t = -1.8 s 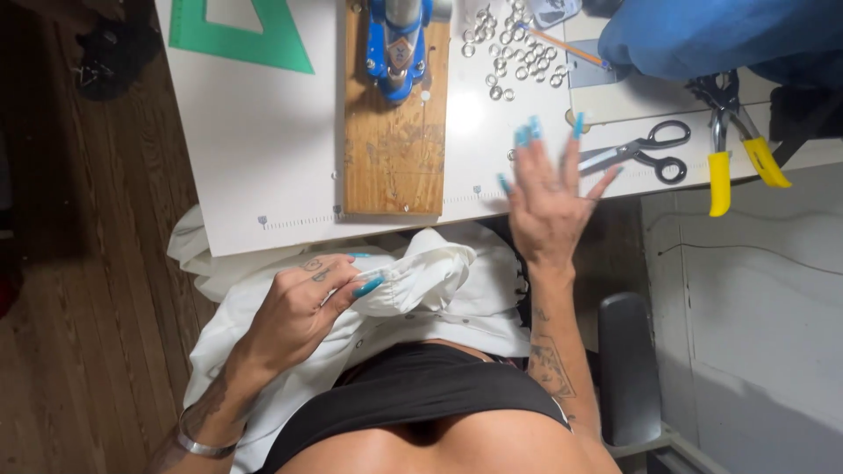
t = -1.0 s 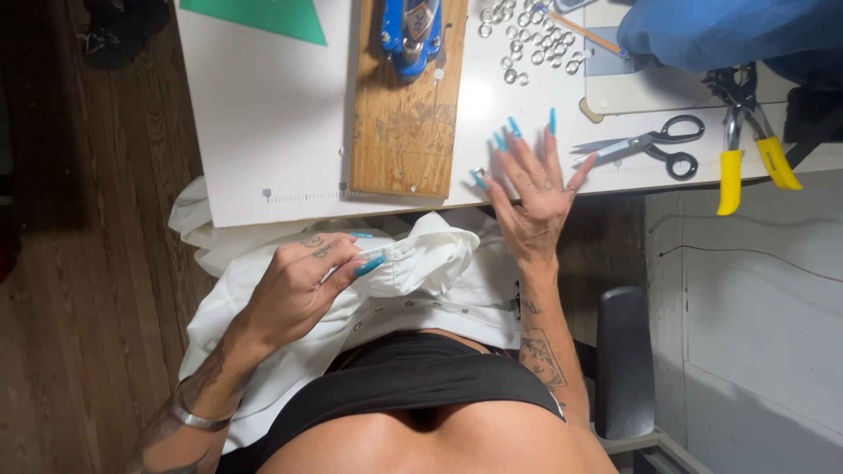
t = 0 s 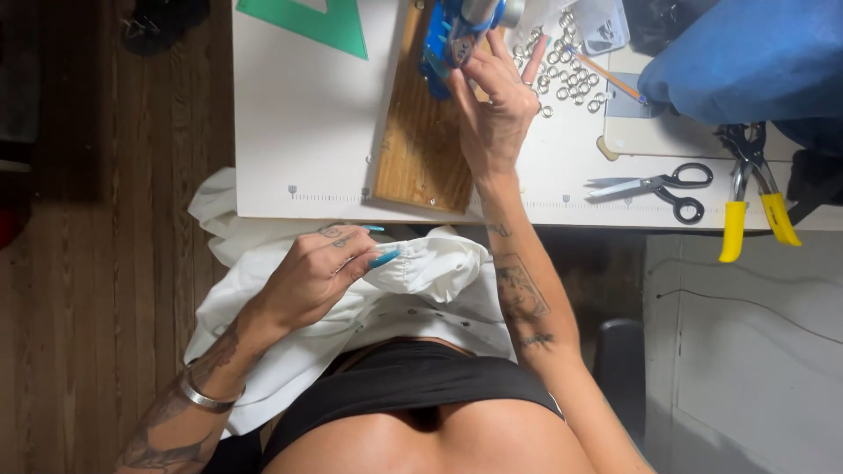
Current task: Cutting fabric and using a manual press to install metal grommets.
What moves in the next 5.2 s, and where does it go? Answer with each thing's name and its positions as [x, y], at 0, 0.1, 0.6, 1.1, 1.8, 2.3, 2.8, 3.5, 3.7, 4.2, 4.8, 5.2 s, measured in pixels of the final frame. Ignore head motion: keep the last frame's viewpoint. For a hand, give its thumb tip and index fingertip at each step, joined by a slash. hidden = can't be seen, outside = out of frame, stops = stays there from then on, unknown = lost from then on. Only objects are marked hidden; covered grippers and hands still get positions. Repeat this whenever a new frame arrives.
white garment: [369, 300] [369, 299] [386, 288] [378, 263] [378, 268] [378, 282] [371, 283] [368, 300] [357, 338] [332, 296] [336, 278] [336, 282]
left hand: [375, 257]/[371, 253] [368, 249]/[370, 246] [421, 131]/[418, 135] [421, 64]/[425, 59] [439, 49]/[435, 52] [447, 60]/[432, 88] unknown
right hand: [451, 69]/[449, 55] [447, 75]/[449, 50] [466, 152]/[453, 163] [479, 86]/[463, 97] [477, 74]/[475, 98] [475, 77]/[479, 97] [477, 78]/[479, 86] [470, 181]/[462, 197] [521, 214]/[499, 216] [533, 235]/[506, 231] [519, 301]/[529, 262] [515, 294]/[523, 269]

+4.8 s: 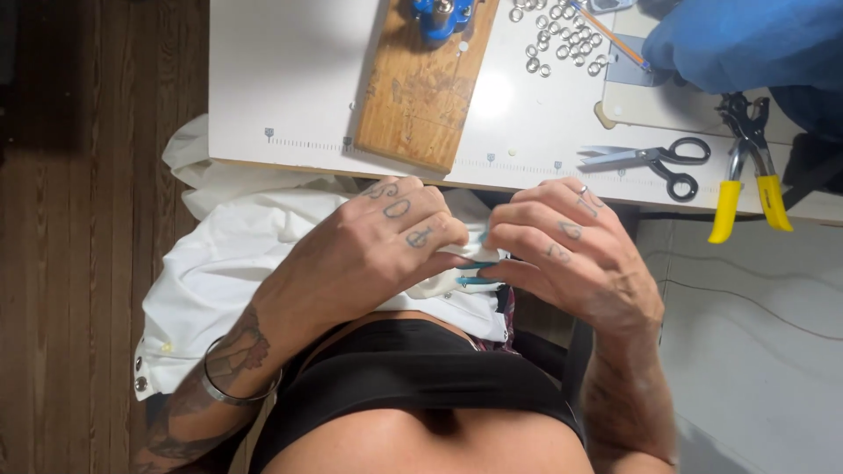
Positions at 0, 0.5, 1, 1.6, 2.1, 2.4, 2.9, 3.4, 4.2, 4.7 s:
white garment: [283, 237] [282, 241] [263, 239] [273, 235] [290, 223] [261, 253] [269, 243] [276, 241] [276, 242] [284, 250]
black-handled scissors: [645, 157] [645, 157] [645, 157] [645, 157] [653, 159] [650, 159] [629, 242] [609, 245] [618, 252] [622, 257]
left hand: [464, 268]/[452, 237] [458, 259]/[464, 228] [453, 246]/[460, 216] [426, 235]/[443, 212] [427, 225]/[437, 208] [427, 229]/[441, 209] [421, 231]/[453, 214] [422, 236]/[458, 226] [446, 240]/[470, 233] [464, 250]/[482, 241]
right hand: [484, 276]/[496, 234] [479, 267]/[488, 240] [482, 243]/[492, 225] [594, 201]/[582, 187] [687, 189]/[696, 149] [684, 192]/[700, 158] [695, 298]/[720, 247] [687, 303]/[703, 245] [682, 324]/[692, 262] [680, 306]/[696, 265]

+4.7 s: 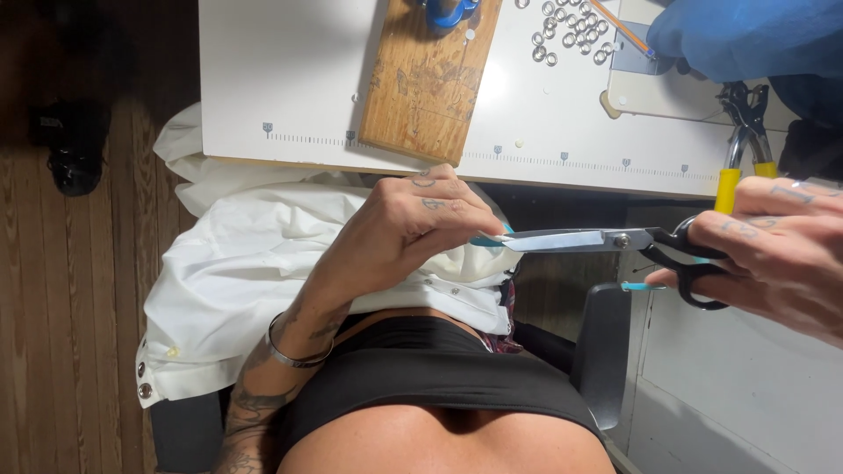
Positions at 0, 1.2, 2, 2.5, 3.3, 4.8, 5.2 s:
white garment: [290, 244] [301, 250] [296, 250] [300, 250] [294, 248] [272, 242] [279, 243]
black-handled scissors: [623, 240] [592, 254] [588, 258] [592, 256] [640, 208] [565, 213] [553, 219]
left hand: [482, 239]/[501, 229] [497, 261]/[517, 242] [492, 269]/[514, 253] [496, 267]/[519, 251] [493, 253]/[509, 179] [471, 242]/[480, 222] [474, 251]/[487, 220]
right hand: [683, 287]/[698, 246] [630, 322]/[677, 225] [623, 321]/[690, 237] [650, 330]/[692, 239] [530, 278]/[557, 234] [584, 254]/[635, 168] [585, 257]/[637, 181]

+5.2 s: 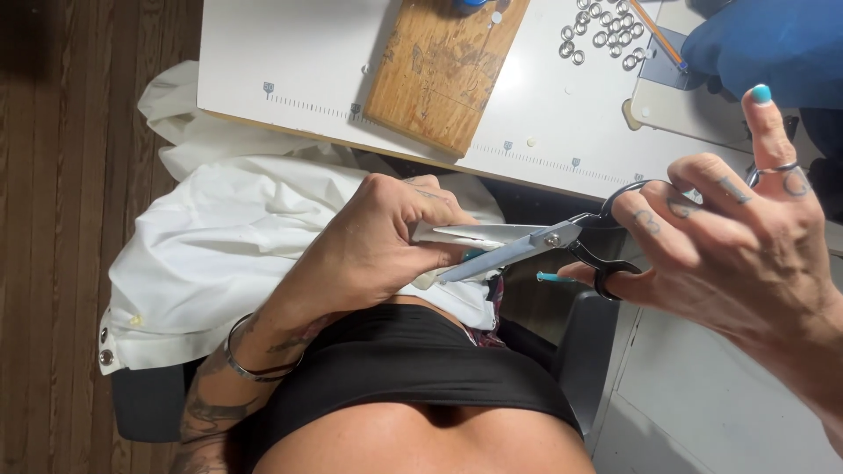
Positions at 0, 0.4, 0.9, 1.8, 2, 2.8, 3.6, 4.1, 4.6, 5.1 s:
white garment: [270, 230] [276, 231] [285, 232] [286, 237] [290, 233] [285, 234] [296, 241] [287, 239] [289, 241] [296, 243]
black-handled scissors: [556, 237] [553, 242] [555, 241] [617, 245] [588, 248] [573, 247] [597, 230] [593, 251] [585, 254] [584, 256]
left hand: [471, 261]/[488, 231] [479, 268]/[500, 241] [489, 272]/[506, 245] [482, 273]/[507, 250] [486, 282]/[511, 255] [493, 282]/[511, 257] [494, 278]/[513, 251] [492, 283]/[513, 260] [490, 290]/[510, 267] [496, 287]/[515, 268]
right hand: [583, 278]/[646, 208] [591, 283]/[644, 199] [595, 265]/[635, 204] [606, 304]/[660, 240] [623, 302]/[673, 209] [623, 294]/[675, 211] [598, 300]/[645, 246] [644, 293]/[693, 208] [651, 290]/[707, 213] [645, 290]/[675, 216]

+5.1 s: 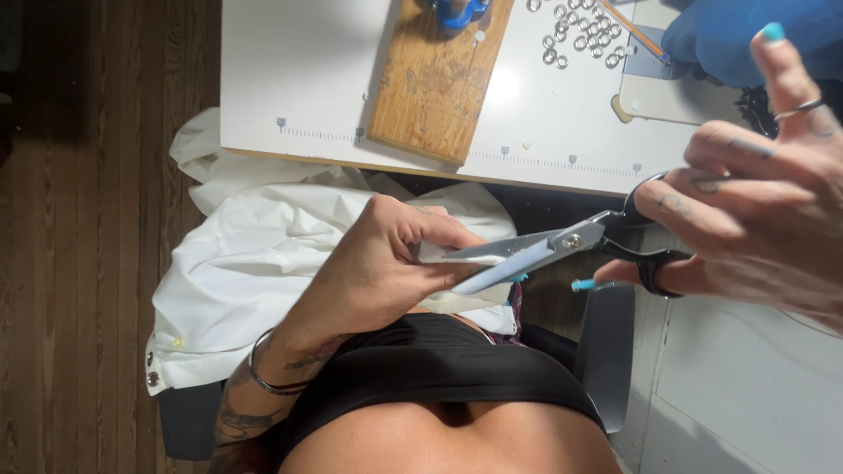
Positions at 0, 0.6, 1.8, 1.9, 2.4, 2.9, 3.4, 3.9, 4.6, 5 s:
white garment: [290, 250] [295, 256] [284, 256] [284, 249] [247, 233] [255, 228] [270, 243] [269, 231] [300, 216] [306, 222]
black-handled scissors: [574, 240] [600, 246] [663, 173] [689, 165] [610, 142] [600, 121] [555, 147] [592, 100] [549, 216] [550, 220]
left hand: [481, 274]/[498, 254] [477, 275]/[498, 244] [482, 267]/[495, 230] [492, 260]/[502, 221] [442, 275]/[456, 213] [430, 231]/[433, 222] [437, 224]/[422, 227] [419, 217]/[427, 196] [453, 230]/[474, 201] [452, 227]/[479, 206]
right hand: [637, 266]/[657, 190] [642, 294]/[668, 200] [585, 285]/[610, 225] [555, 272]/[573, 206] [496, 243]/[518, 212] [491, 224]/[514, 187] [481, 247]/[497, 222] [506, 185]/[527, 163] [554, 247]/[625, 212] [569, 240]/[635, 200]

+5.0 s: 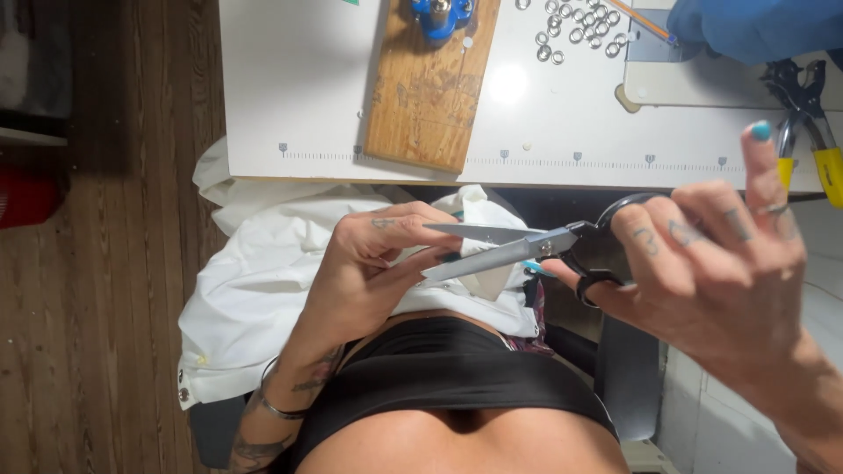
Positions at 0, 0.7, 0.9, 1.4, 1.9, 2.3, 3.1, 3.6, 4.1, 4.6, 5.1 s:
white garment: [296, 263] [300, 263] [301, 262] [301, 265] [293, 271] [277, 274] [258, 272] [246, 274] [243, 279] [241, 269] [299, 237]
black-handled scissors: [545, 245] [618, 257] [617, 257] [621, 252] [629, 251] [646, 243] [648, 237] [642, 247] [643, 264] [725, 153] [643, 147]
left hand: [442, 258]/[464, 240] [452, 238]/[466, 210] [459, 243]/[475, 215] [472, 250]/[482, 222] [473, 257]/[484, 226] [454, 276]/[474, 247] [443, 298]/[472, 270] [436, 298]/[469, 282] [435, 314]/[464, 303] [423, 285]/[448, 267] [180, 214]/[194, 188]
right hand: [566, 266]/[634, 224] [650, 284]/[698, 303] [655, 280]/[701, 297] [671, 275]/[715, 289] [671, 277]/[720, 299] [663, 260]/[740, 266] [710, 243]/[725, 212] [705, 240]/[750, 245] [697, 247]/[733, 252] [668, 219]/[739, 213] [688, 170]/[699, 141]

